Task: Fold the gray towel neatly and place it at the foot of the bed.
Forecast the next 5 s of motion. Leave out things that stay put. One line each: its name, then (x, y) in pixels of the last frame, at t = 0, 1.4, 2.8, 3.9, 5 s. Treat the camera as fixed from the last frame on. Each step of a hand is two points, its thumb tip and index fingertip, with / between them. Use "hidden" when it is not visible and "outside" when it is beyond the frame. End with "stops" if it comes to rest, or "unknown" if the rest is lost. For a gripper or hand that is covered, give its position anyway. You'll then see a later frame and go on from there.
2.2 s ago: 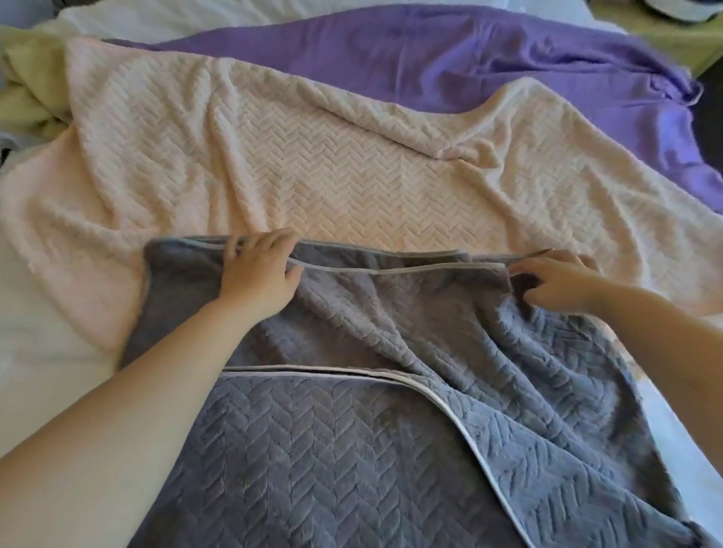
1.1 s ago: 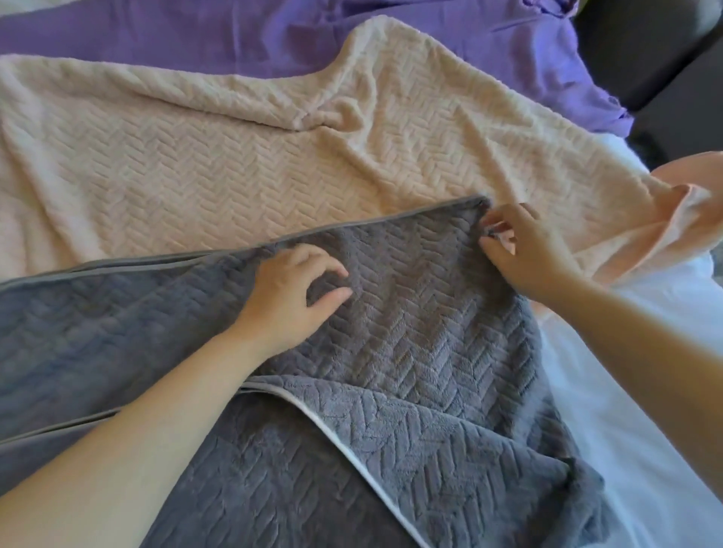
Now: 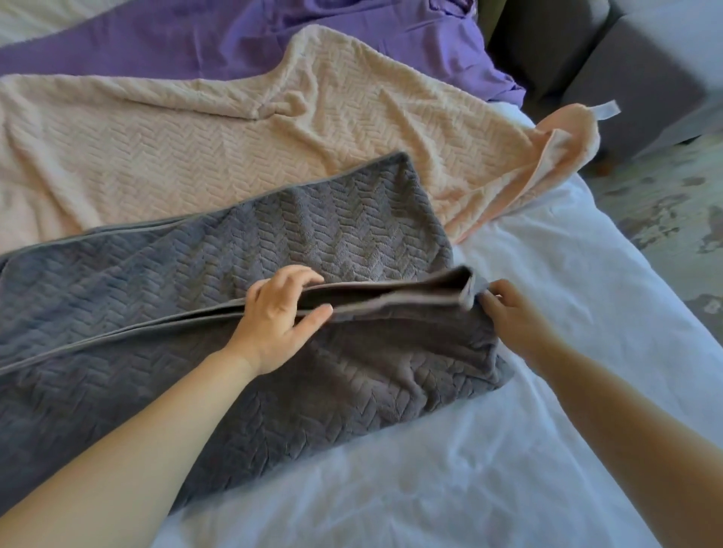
gray towel: (232, 328) (281, 286) (201, 326) (183, 309) (204, 329)
left hand: (327, 306)/(321, 280) (358, 249)/(352, 224) outside outside (90, 400)/(87, 364)
right hand: (476, 291)/(475, 298) (483, 274)/(486, 282) (123, 225)/(127, 220) (88, 223)/(98, 215) (122, 369)/(131, 326)

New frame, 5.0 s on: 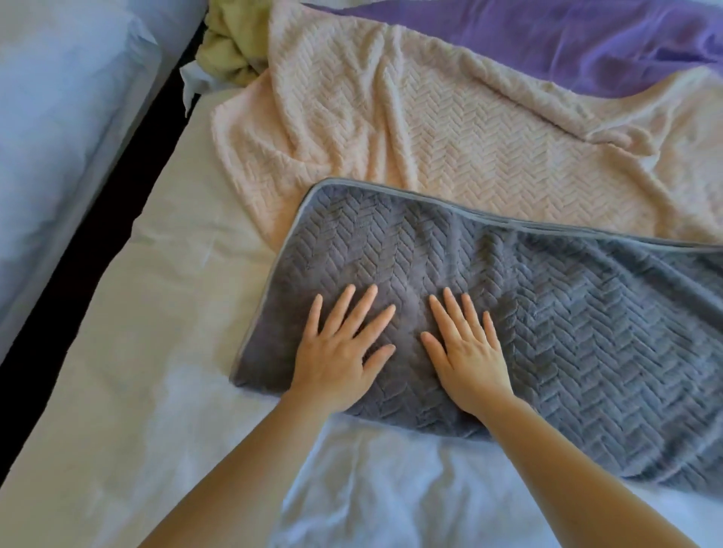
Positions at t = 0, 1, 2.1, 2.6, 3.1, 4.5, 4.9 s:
gray towel: (531, 339) (508, 334) (577, 351) (581, 345) (542, 340) (473, 315) (546, 325)
left hand: (384, 341)/(385, 305) (649, 450)/(645, 396) (628, 245)/(604, 240) (620, 293)/(613, 262) (446, 308)/(424, 271) (319, 267)/(302, 280) (406, 283)/(403, 215)
right hand: (427, 330)/(433, 291) outside outside (690, 296)/(689, 263) (595, 350)/(588, 311) (432, 214)/(441, 187) (479, 253)/(468, 243)

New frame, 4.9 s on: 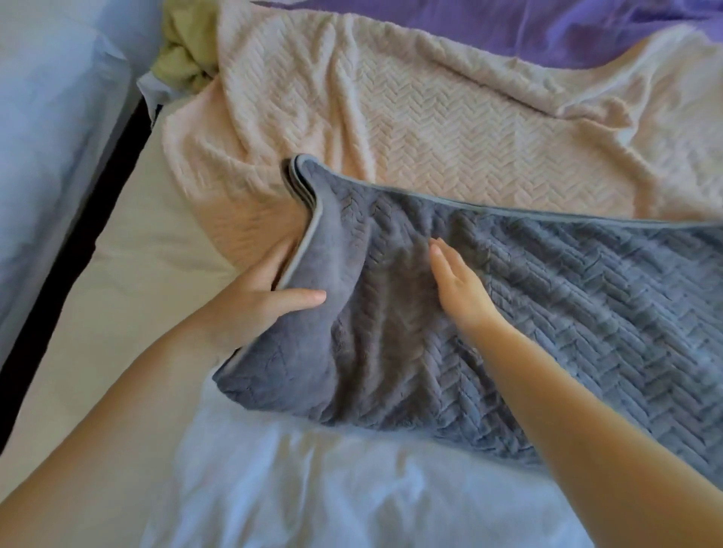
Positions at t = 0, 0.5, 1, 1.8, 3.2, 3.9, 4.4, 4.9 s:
gray towel: (497, 322) (637, 362) (628, 358) (609, 348) outside outside outside outside
left hand: (332, 288)/(324, 215) (548, 353)/(549, 304) (510, 338)/(491, 281) (496, 273)/(481, 234) outside (674, 498)/outside (694, 532)/(717, 452) outside
right hand: (432, 248)/(427, 238) (547, 301)/(529, 302) (578, 273)/(610, 255) (529, 309)/(553, 272) outside outside outside outside

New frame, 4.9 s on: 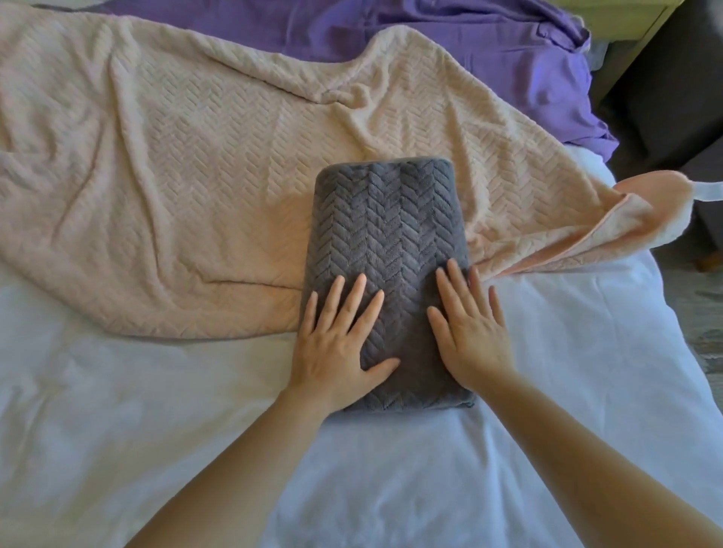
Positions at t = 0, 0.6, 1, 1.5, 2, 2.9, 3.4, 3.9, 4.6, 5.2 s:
gray towel: (389, 280) (394, 305) (397, 324) (392, 342) (390, 341) (429, 301) (492, 409) (496, 384) (511, 401) (612, 433)
left hand: (395, 358)/(376, 294) (387, 267)/(362, 218) (359, 181)/(332, 160) (348, 177)/(323, 183) (386, 223)/(381, 194) (441, 393)/(391, 319) outside outside outside (186, 504)/(173, 440)
right hand: (435, 304)/(445, 264) (406, 214)/(412, 180) (425, 174)/(445, 152) (426, 174)/(439, 166) (410, 217)/(416, 189) (565, 381)/(592, 333) outside outside outside (380, 523)/(375, 487)

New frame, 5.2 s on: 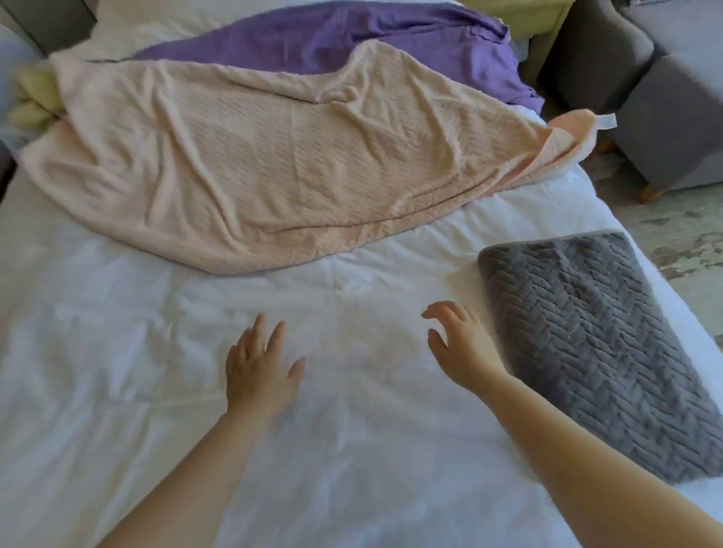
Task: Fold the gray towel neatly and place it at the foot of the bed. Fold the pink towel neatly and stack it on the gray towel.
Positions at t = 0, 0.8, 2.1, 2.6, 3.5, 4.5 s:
pink towel: (305, 158) (287, 164) (275, 125) (284, 218) (237, 188) (288, 161)
left hand: (300, 355)/(280, 322) (273, 323)/(248, 300) unknown
right hand: (432, 330)/(425, 314) (325, 232)/(329, 237) unknown

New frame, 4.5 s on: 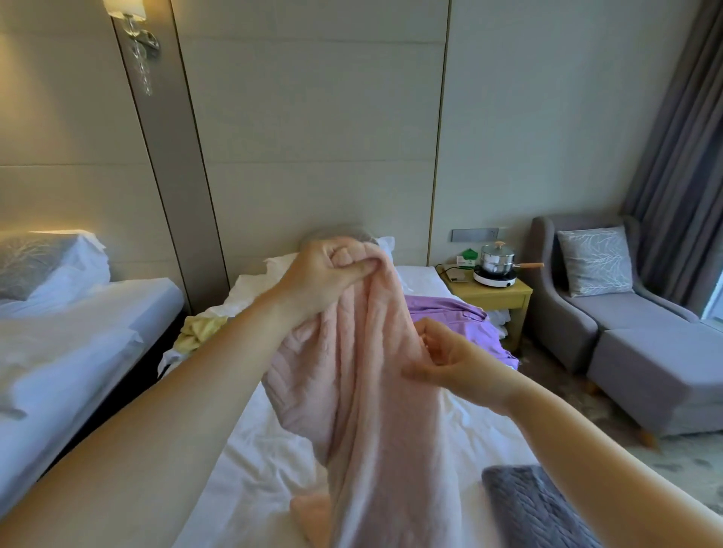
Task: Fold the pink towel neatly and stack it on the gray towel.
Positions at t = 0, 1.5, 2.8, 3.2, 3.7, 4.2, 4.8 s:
pink towel: (378, 407) (338, 398) (323, 414) (314, 399) (350, 443) (329, 427) (347, 465)
left hand: (374, 262)/(382, 258) (345, 310)/(340, 287) (320, 251)/(336, 242) (260, 236)/(283, 225) (365, 343)/(361, 331) (311, 268)/(329, 260) (341, 352)/(344, 325)
right hand: (400, 370)/(399, 349) (417, 298)/(404, 294) (335, 369)/(341, 348) (378, 329)/(380, 335) (354, 319)/(352, 316) (358, 371)/(355, 365) (342, 346)/(337, 350)

